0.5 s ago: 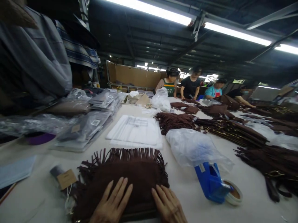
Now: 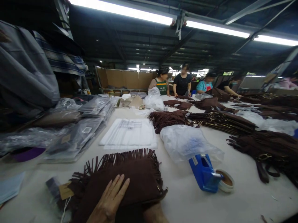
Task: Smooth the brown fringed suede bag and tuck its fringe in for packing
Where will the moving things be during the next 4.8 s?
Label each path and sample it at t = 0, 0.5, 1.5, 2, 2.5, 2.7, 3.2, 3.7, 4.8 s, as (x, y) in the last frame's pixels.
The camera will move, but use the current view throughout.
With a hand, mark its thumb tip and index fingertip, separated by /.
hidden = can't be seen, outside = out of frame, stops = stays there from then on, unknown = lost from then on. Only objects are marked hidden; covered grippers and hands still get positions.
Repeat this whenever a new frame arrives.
brown fringed suede bag: (120, 185) (119, 193) (119, 187) (121, 189) (120, 188) (119, 188) (116, 187) (116, 187) (123, 187)
brown paper hang tag: (66, 190) (66, 190) (68, 190) (56, 213) outside outside outside outside hidden
left hand: (110, 198)/(127, 182) (116, 210)/(130, 192) (54, 186)/(75, 174) outside unknown

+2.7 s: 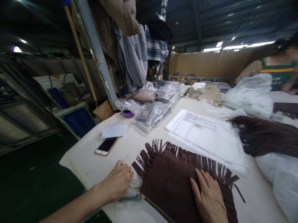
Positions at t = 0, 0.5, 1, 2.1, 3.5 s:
brown fringed suede bag: (181, 185) (181, 184) (180, 182) (185, 187) (192, 164)
brown paper hang tag: (131, 186) (125, 214) (133, 207) stops
left hand: (129, 181)/(129, 185) (147, 181)/(150, 189) (144, 160)/(156, 161) (192, 194)/(180, 164) (181, 143)/(188, 158)
right hand: (200, 188)/(192, 178) (200, 188)/(192, 178) (197, 187)/(193, 178) (193, 183)/(191, 173) (214, 162)/(202, 164)

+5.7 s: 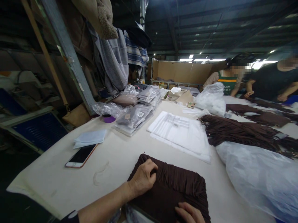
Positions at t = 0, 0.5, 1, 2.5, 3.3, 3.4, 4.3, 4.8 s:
brown paper hang tag: hidden hidden (118, 219) (118, 219) (118, 219) (116, 219) (99, 220) (146, 201)
left hand: (152, 174)/(158, 172) (162, 175)/(161, 169) (155, 172)/(157, 164) outside/(119, 207) (120, 197)/(115, 202) (119, 197)/(114, 201) (124, 201)/(128, 194) (145, 192)/(144, 183)

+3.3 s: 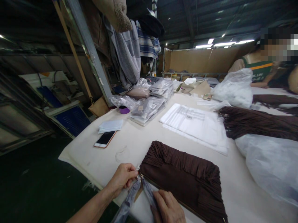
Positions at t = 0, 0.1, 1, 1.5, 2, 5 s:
brown paper hang tag: (138, 194) (136, 192) (125, 181) (161, 176) (163, 173) hidden
left hand: (138, 172)/(134, 175) (137, 171)/(134, 175) (142, 173)/(145, 169) (160, 170)/(158, 164) (157, 177)/(157, 166) (171, 127)/(175, 125)
right hand: (157, 204)/(153, 194) (157, 204)/(153, 194) (157, 206)/(152, 194) (167, 194)/(166, 178) (169, 183)/(166, 178) (196, 136)/(193, 135)

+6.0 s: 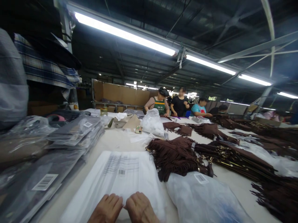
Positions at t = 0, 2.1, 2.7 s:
clear plastic packing bag with barcode: (120, 181) (120, 189) (120, 188)
right hand: (126, 205)/(128, 208) (143, 220)/outside (138, 219)/(145, 212)

